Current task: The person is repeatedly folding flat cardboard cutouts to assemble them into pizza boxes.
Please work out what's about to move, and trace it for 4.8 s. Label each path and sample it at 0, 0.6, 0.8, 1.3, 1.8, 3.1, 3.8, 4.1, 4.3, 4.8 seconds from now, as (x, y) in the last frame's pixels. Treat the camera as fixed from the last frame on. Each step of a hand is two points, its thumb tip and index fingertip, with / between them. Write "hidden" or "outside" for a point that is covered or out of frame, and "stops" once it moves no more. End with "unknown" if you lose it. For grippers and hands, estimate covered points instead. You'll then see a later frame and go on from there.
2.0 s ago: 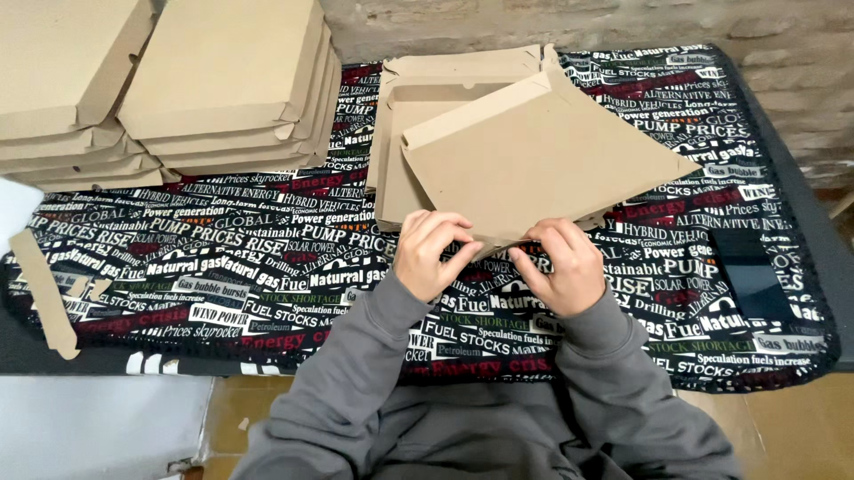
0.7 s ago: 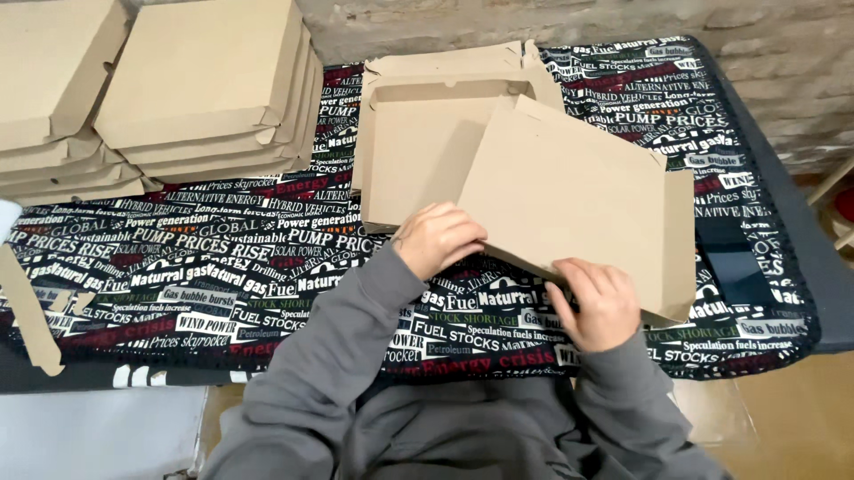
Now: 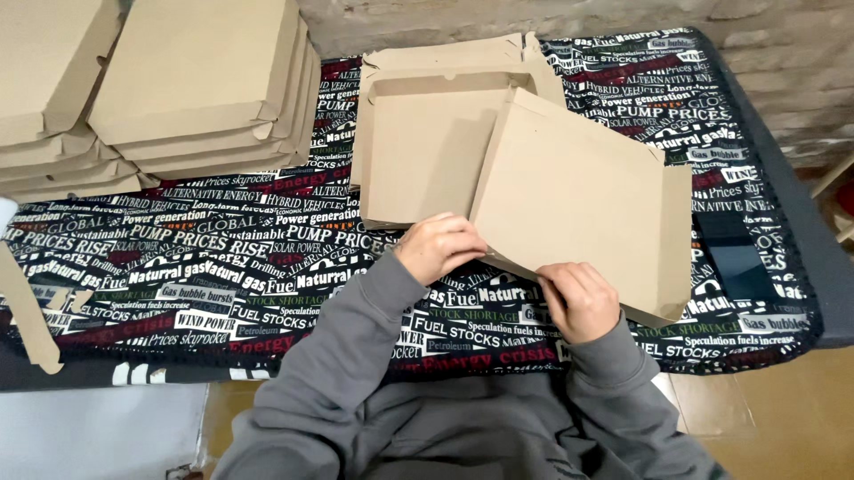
brown cardboard pizza box lid: (576, 203) (580, 205) (578, 204) (584, 205) (578, 208) outside (465, 113) (464, 122) (460, 126) (459, 133)
left hand: (485, 253)/(487, 250) (487, 254)/(488, 255) (482, 256)/(483, 256) (494, 263)/(496, 262) (462, 229)/(449, 207) (359, 26)/(349, 15) (366, 125)/(366, 89) (375, 187)/(367, 141) (379, 216)/(378, 168) (391, 222)/(389, 196)
right hand: (541, 278)/(536, 274) (542, 276)/(537, 274) (544, 278)/(541, 274) (543, 280)/(539, 277) (689, 277)/(703, 274) (587, 9)/(585, 9) (551, 111)/(547, 76) (552, 153)/(555, 105) (555, 176)/(559, 125) (550, 215)/(549, 160)

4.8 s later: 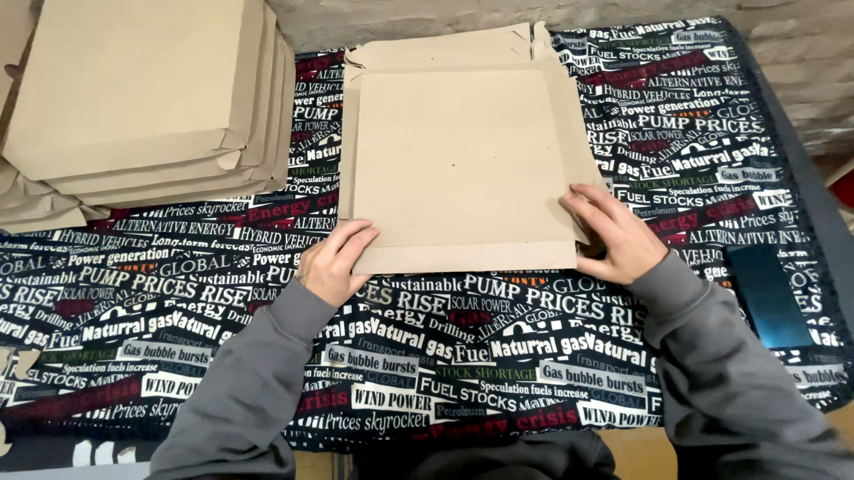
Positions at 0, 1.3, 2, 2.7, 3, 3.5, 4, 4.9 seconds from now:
brown cardboard pizza box lid: (460, 167) (467, 160) (470, 153) (348, 106) (118, 107) (52, 52) (74, 62) (74, 62)
brown cardboard pizza box lid: hidden hidden hidden (415, 149) (415, 149) (415, 149) (415, 149) (423, 175)
left hand: (381, 261)/(378, 233) (393, 253)/(372, 225) (385, 248)/(389, 220) (271, 209)/(283, 226) (87, 212)/(93, 184) (40, 181)/(27, 144) (287, 205)/(283, 181) (400, 249)/(391, 239)
right hand: (562, 259)/(563, 197) (575, 243)/(564, 213) (571, 234)/(572, 207) (519, 210)/(509, 209) (325, 159)/(290, 158) (225, 139)/(171, 124) (397, 213)/(388, 192) (459, 230)/(456, 222)

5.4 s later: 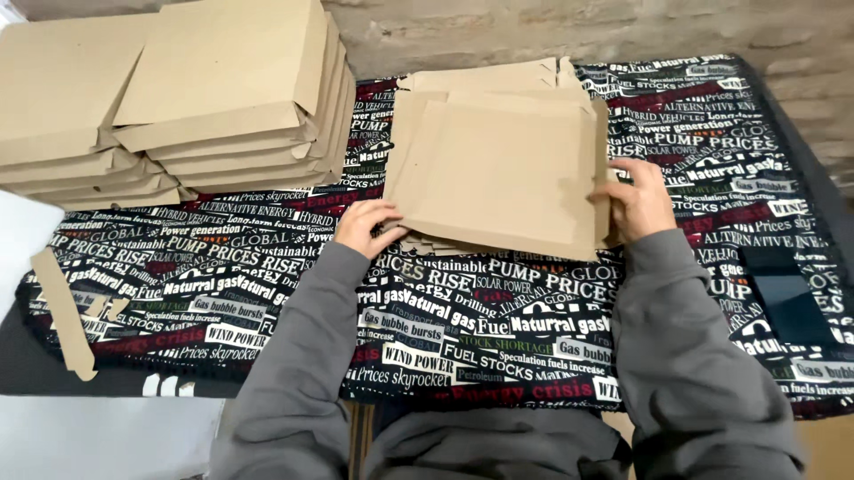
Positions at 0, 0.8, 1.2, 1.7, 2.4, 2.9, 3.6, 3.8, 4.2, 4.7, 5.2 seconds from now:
brown cardboard pizza box lid: (496, 171) (497, 155) (501, 164) (502, 168) (501, 173) (495, 170) (493, 164) (491, 163) (486, 159) (477, 174) (498, 217)
left hand: (405, 234)/(402, 214) (393, 224)/(402, 215) (390, 229)/(404, 216) (395, 222)/(401, 215) (398, 240)/(398, 236) (418, 241)/(418, 239) (419, 239)/(424, 237) (424, 239)/(430, 228) (407, 225)/(401, 217) (369, 225)/(363, 219) (371, 248)/(367, 237)
right hand: (604, 192)/(596, 196) (538, 225)/(523, 214) (729, 274)/(771, 250) (757, 295)/(805, 270) (498, 240)/(501, 235) (491, 232)/(487, 224) (494, 231)/(489, 225) (493, 231)/(487, 227) (504, 230)/(495, 217) (613, 166)/(615, 155) (621, 167)/(633, 157)

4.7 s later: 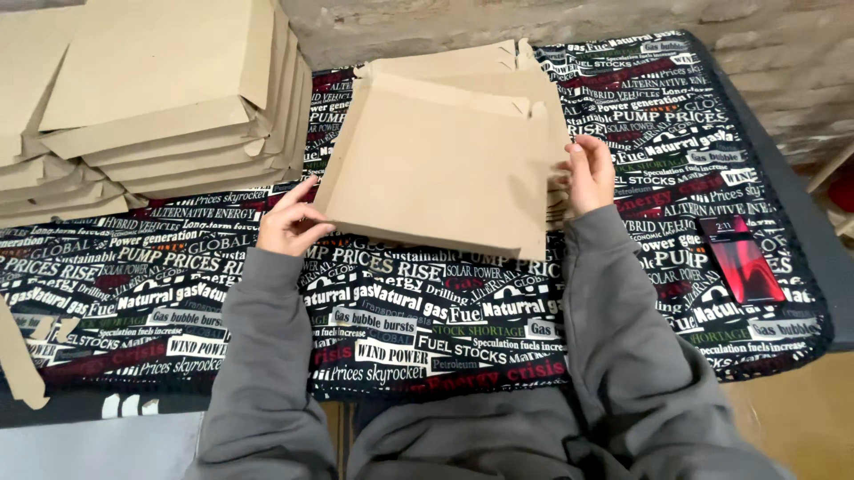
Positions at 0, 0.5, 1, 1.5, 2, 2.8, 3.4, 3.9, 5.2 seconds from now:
brown cardboard pizza box lid: (438, 163) (462, 205) (461, 203) (467, 203) (436, 113) (114, 64) stops
brown cardboard pizza box base: (494, 84) (494, 84) (494, 84) (494, 84) (494, 84) (494, 84) (452, 137) (458, 127) (467, 136)
left hand: (332, 222)/(325, 216) (336, 245)/(331, 234) (335, 247)/(330, 237) (344, 246)/(340, 236) (317, 203)/(305, 198) (250, 113)/(218, 90) (349, 201)/(355, 198) (355, 184)/(353, 177) (378, 213)/(381, 201)
right hand: (574, 146)/(575, 136) (583, 148)/(593, 136) (606, 139)/(591, 140) (603, 140)/(584, 134) (595, 140)/(589, 136) (491, 214)/(491, 186) (494, 201)/(492, 195) (505, 181)/(507, 176) (491, 202)/(489, 196)

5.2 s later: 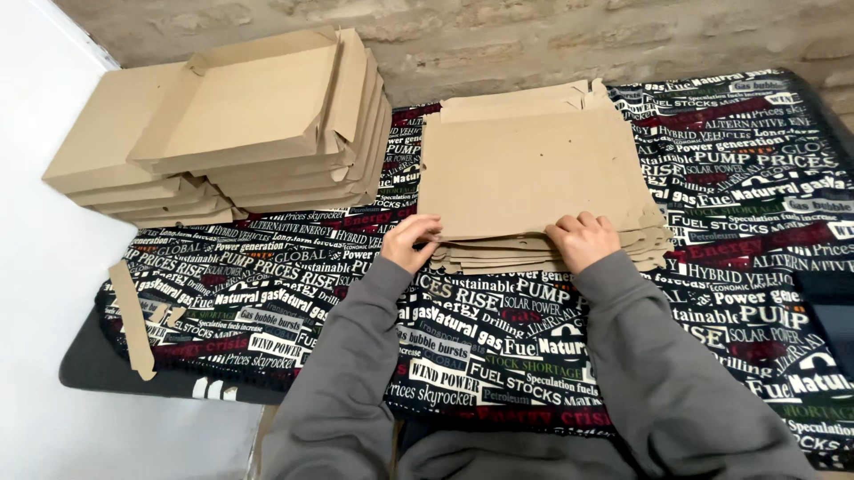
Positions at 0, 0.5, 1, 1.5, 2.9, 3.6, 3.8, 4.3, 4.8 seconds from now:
brown cardboard pizza box base: (531, 173) (530, 171) (533, 167) (526, 177) (512, 286) (508, 268) (508, 258) (502, 225) (512, 203)
left hand: (440, 240)/(444, 229) (442, 246)/(438, 245) (431, 226)/(421, 202) (444, 235)/(446, 230) (390, 360)/(390, 355) (402, 357)/(401, 353) (415, 352)/(413, 348) (412, 306)/(411, 308) (427, 220)/(414, 195)
right hand: (552, 237)/(551, 231) (551, 231)/(546, 227) (564, 216)/(568, 214) (549, 231)/(554, 227) (647, 184)/(619, 178) (641, 181)/(605, 179) (608, 207)/(610, 182) (605, 201)/(600, 183) (590, 217)/(604, 191)

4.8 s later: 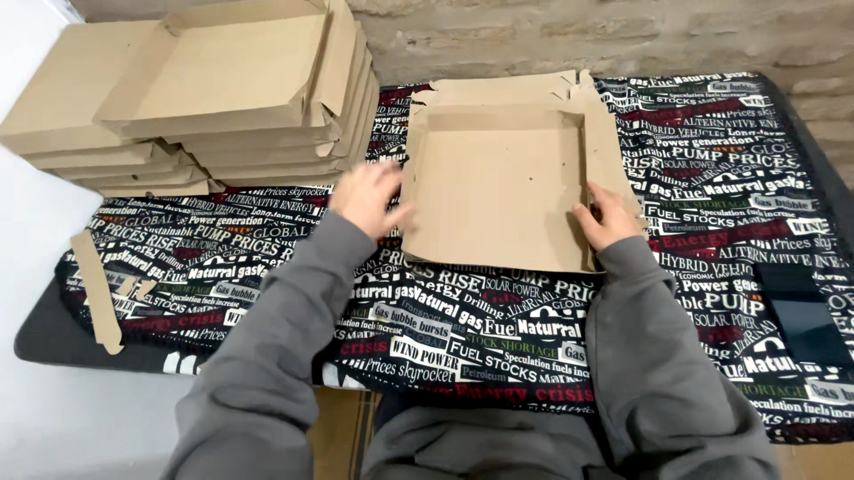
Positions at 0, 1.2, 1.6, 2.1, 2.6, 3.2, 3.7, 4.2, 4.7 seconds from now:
brown cardboard pizza box lid: (216, 67) (579, 119) (539, 160) (530, 201) (511, 183) (507, 176) (523, 156) (494, 235) (481, 250)
brown cardboard pizza box base: (496, 189) hidden hidden hidden hidden hidden hidden (490, 98) hidden
left hand: (413, 200)/(401, 174) (417, 224)/(384, 181) (444, 232)/(414, 217) (437, 236)/(415, 242) (432, 233)/(405, 232) (429, 231)/(406, 230) (440, 253)/(417, 217) (353, 204)/(361, 142) (344, 194)/(364, 161)
right hand: (573, 205)/(587, 181) (703, 245)/(707, 202) (631, 255)/(622, 254) (618, 265)/(613, 272) (592, 252)/(604, 256) (598, 244)/(596, 247) (632, 247)/(629, 233) (630, 278)/(618, 262) (610, 287)/(595, 271)

